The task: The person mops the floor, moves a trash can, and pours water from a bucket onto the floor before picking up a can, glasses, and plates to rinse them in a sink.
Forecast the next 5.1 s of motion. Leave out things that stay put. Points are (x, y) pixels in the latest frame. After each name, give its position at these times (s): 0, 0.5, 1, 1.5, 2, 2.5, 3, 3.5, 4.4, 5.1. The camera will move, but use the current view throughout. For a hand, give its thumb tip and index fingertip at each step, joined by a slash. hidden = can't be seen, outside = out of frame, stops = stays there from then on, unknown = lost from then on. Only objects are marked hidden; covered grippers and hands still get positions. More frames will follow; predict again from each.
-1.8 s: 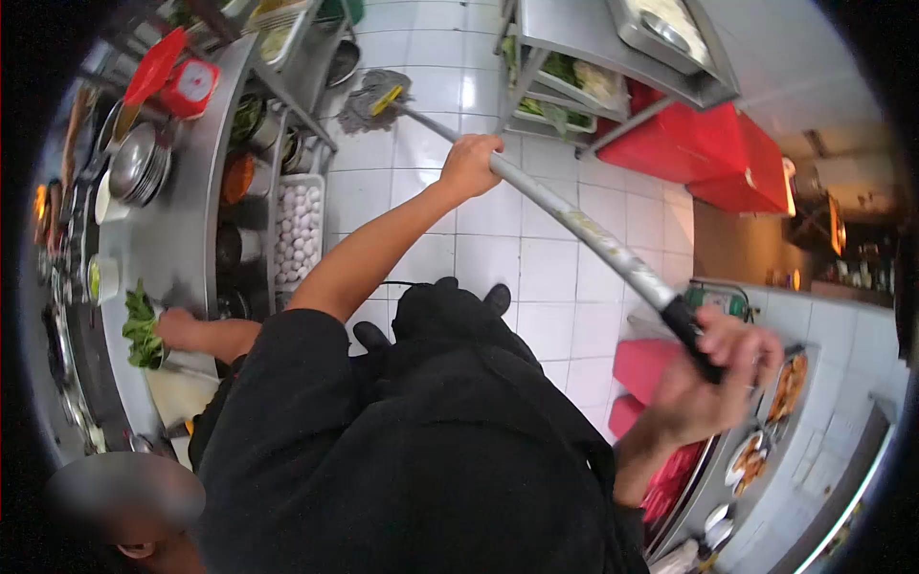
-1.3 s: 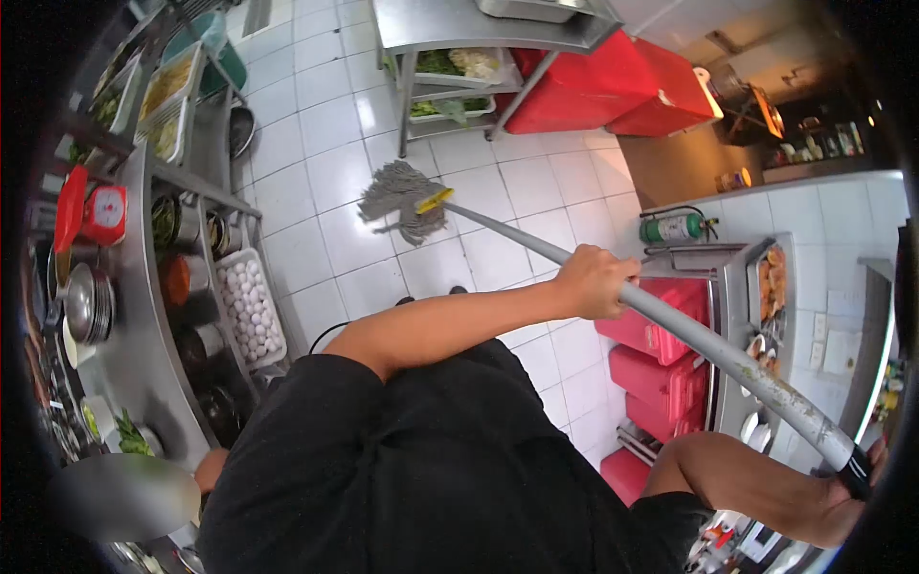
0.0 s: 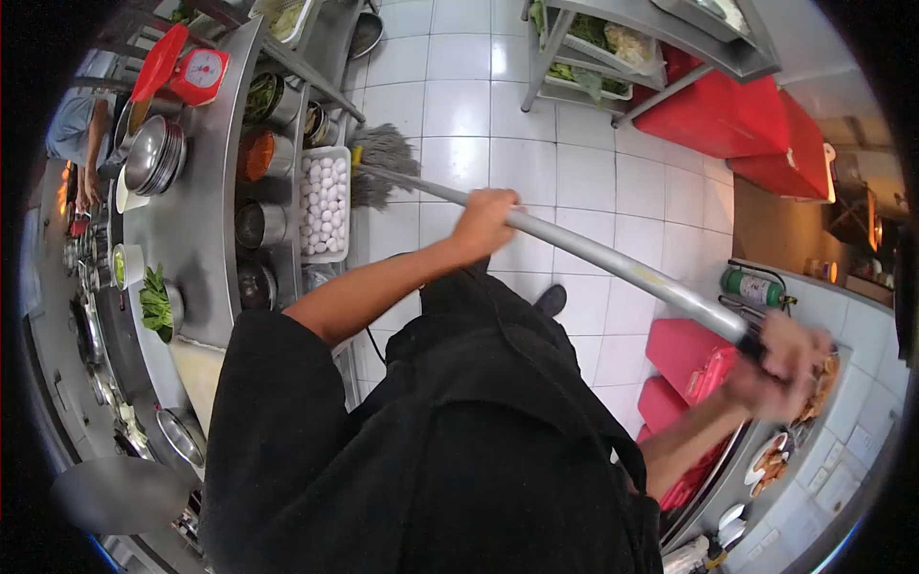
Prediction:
grey-handled string mop: (503, 214) (690, 301) (785, 350) (760, 308) (580, 292) (618, 311) (682, 314) (595, 157) (618, 138) (676, 195)
left hand: (523, 219)/(519, 215) (705, 319)/(713, 312) (776, 374)/(783, 369) (779, 359)/(779, 352) (646, 318)/(651, 307) (639, 307)/(652, 289) (673, 263)/(692, 248) (559, 148)/(566, 125) (591, 147)/(600, 130) (600, 176)/(603, 165)
right hand: (811, 362)/(813, 339) (864, 452)/(853, 465) unknown

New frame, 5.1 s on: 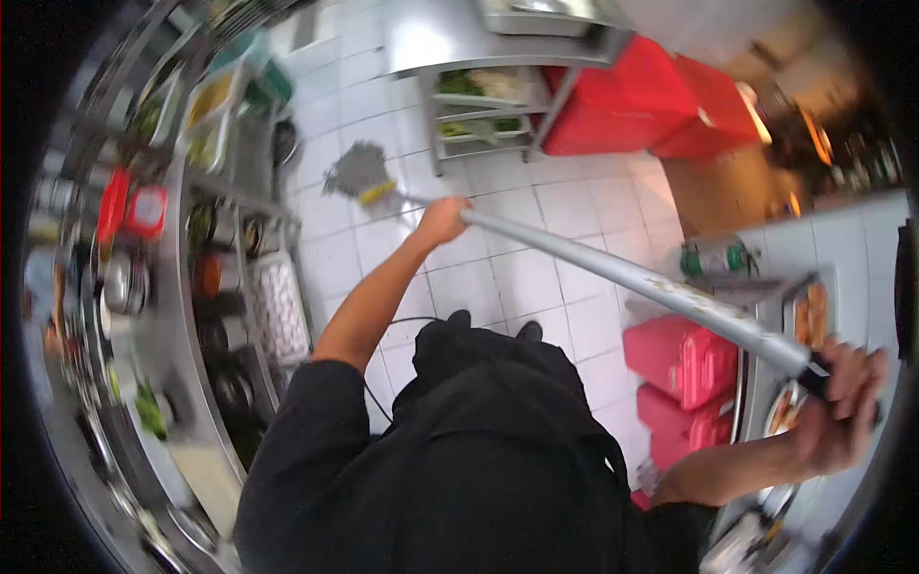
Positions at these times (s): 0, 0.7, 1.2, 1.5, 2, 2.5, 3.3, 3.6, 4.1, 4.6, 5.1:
grey-handled string mop: (481, 220) (749, 153) (790, 168) (819, 161) (838, 163) (843, 175) (865, 246) (873, 280) (874, 333) (865, 384) (854, 421)
clear plastic strip curtain: hidden hidden hidden hidden hidden hidden (854, 364) (854, 364) (854, 364) (866, 358) (875, 354)
left hand: (471, 223)/(472, 210) (767, 155)/(758, 156) (798, 110)/(797, 85) (755, 56)/(749, 35) (800, 85)/(801, 73) (782, 62)/(778, 53) (838, 153)/(840, 152) (847, 182)/(849, 182) (880, 328)/(878, 336) (880, 372)/(878, 378) unknown
right hand: (872, 393)/(871, 371) (737, 202)/(750, 181) (785, 147)/(782, 157) (818, 144)/(815, 152) (837, 153)/(833, 157) (840, 167)/(837, 169) (867, 244)/(863, 244) (874, 278)/(871, 277) (877, 333)/(874, 332) (867, 382)/(864, 381) (856, 419)/(854, 418)

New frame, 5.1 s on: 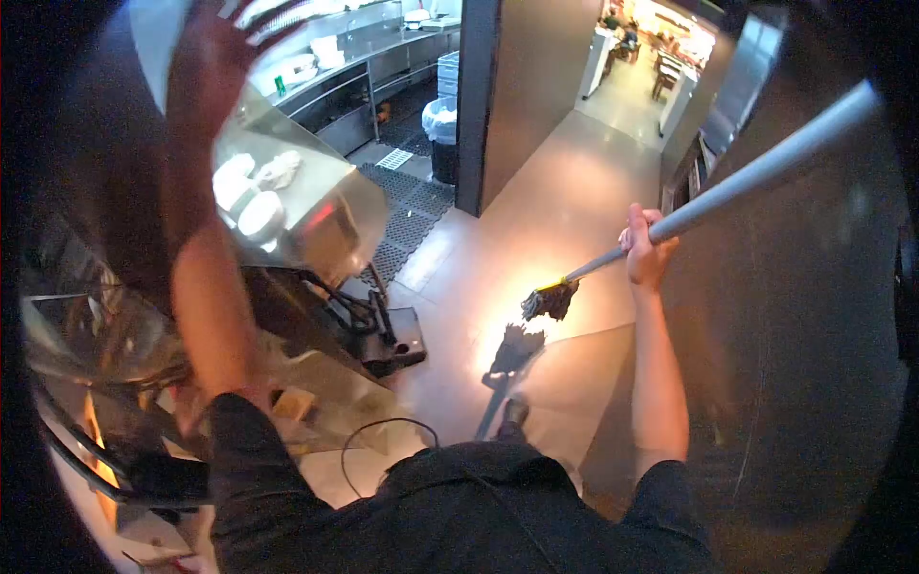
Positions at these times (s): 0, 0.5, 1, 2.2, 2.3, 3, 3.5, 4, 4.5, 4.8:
grey-handled string mop: (658, 232) (586, 98) (504, 50) (379, 24) (375, 28) (342, 44) (323, 48) (333, 44) stops
clear drinking glass: hidden (230, 157) (230, 157) (230, 157) (230, 154) (227, 181) (209, 136) (216, 139) (231, 107) (231, 107)
clear plastic strip curtain: (244, 201) (227, 234) hidden hidden hidden hidden hidden hidden hidden hidden
left hand: outside (161, 88)/(160, 73) (355, 74)/(346, 73) (261, 107)/(241, 109) (252, 114)/(232, 115) (230, 155)/(214, 158) (215, 118)/(206, 117) (219, 123)/(211, 121) (223, 114)/(214, 113) (221, 116)/(219, 113)
right hand: (633, 208)/(633, 228) (571, 84)/(578, 99) (498, 36)/(502, 47) (377, 13)/(378, 19) (374, 16)/(375, 21) (337, 39)/(338, 40) (319, 45)/(321, 46) (331, 41)/(332, 42) stops

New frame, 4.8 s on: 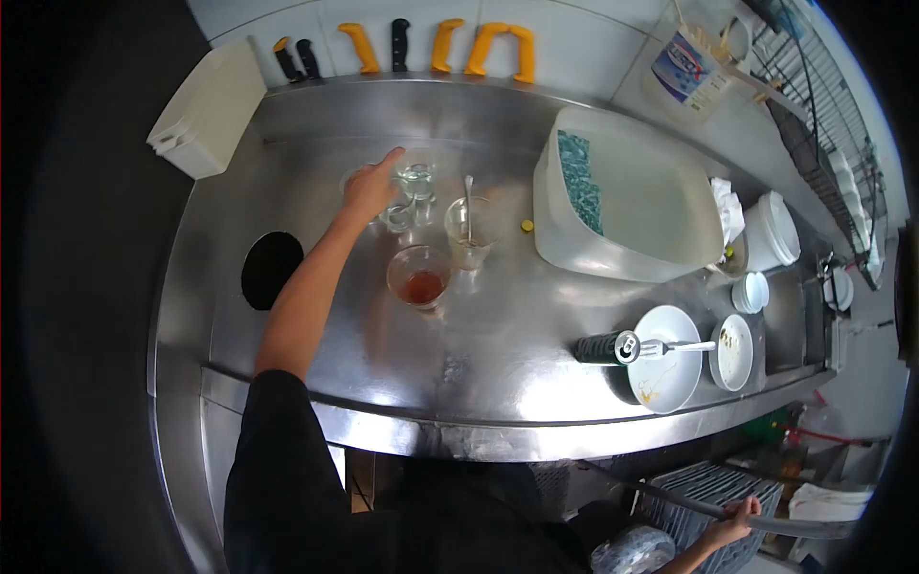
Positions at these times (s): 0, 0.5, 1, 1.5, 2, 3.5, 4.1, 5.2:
grey-handled string mop: (735, 518) (730, 529) (728, 529) (733, 511) (720, 545) (715, 551) (713, 567) hidden
clear drinking glass: (396, 205) (461, 174) (494, 170) (494, 170) (494, 170) (494, 170) hidden hidden
glass with red drink residue: (419, 277) (419, 277) (419, 277) (419, 277) (423, 222) (436, 176) (436, 176) hidden
tall clear glass: (470, 231) (470, 231) (470, 231) (471, 229) (419, 176) (412, 139) (412, 139) hidden
long metal spoon: (468, 208) (468, 208) (468, 208) (468, 208) (413, 152) (406, 79) (665, 223) hidden
green soda can: (607, 349) (607, 349) (607, 349) (607, 349) (607, 349) (607, 349) (607, 349) (704, 369)
left hand: (394, 188)/(400, 158) (464, 165)/(469, 158) (440, 186)/(447, 147) (440, 250)/(459, 233) (418, 178)/(418, 173) (390, 50)/(386, 41) (680, 214)/(674, 190) (738, 409)/(745, 377)
right hand: (751, 499)/(750, 497) (746, 511)/(745, 511) (746, 512)/(746, 510) (751, 493)/(750, 491) (742, 529)/(741, 527) (736, 541)/(734, 540) (732, 557)/(732, 555) unknown

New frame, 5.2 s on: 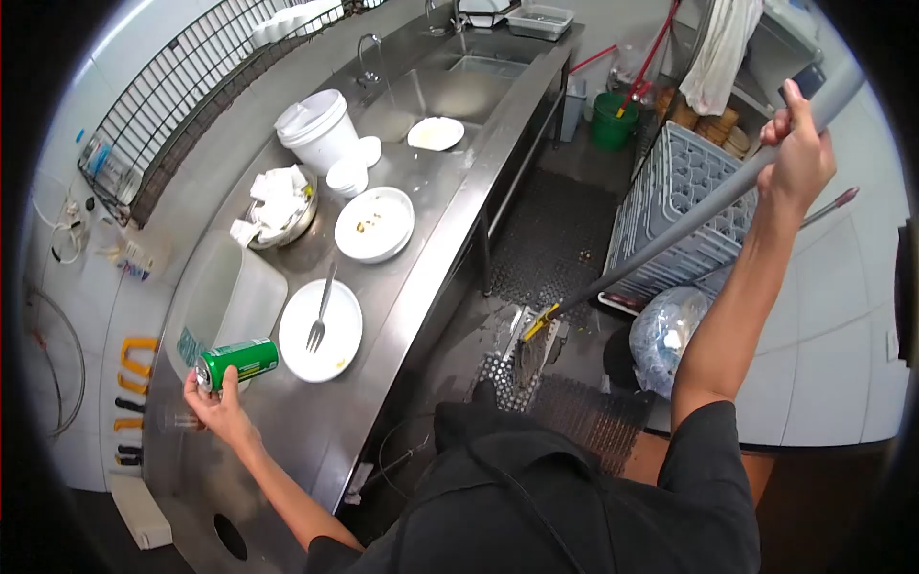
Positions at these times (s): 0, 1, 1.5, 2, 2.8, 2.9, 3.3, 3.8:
grey-handled string mop: (754, 169) (643, 20) (665, 20) (660, 16) (661, 14) (663, 15) (671, 22) (669, 23)
green soda can: (237, 363) (574, 35) (598, 32) (617, 11) hidden hidden hidden hidden
left hand: (229, 368)/(199, 365) (586, 26)/(566, 15) (601, 25)/(588, 20) (620, 7)/(609, 4) (645, 26)/(639, 16) (647, 25)/(641, 15) (658, 29)/(653, 25) (664, 38)/(658, 37)
right hand: (790, 85)/(790, 104) (634, 6)/(637, 8) (660, 5)/(663, 7) (655, 14)/(660, 16) (656, 14)/(662, 17) (657, 15)/(663, 18) (667, 20)/(672, 22) (668, 22)/(675, 25)

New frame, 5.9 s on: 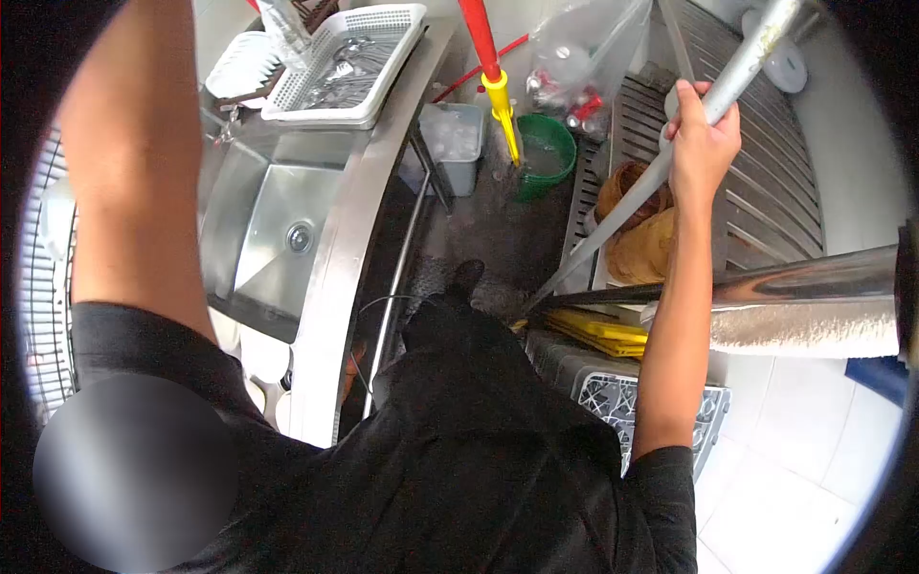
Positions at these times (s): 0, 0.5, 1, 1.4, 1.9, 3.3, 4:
grey-handled string mop: hidden (684, 152) (655, 112) (627, 105) (599, 303) (609, 299) (514, 506)
red-handled mop: hidden (461, 12) outside (314, 19) stops

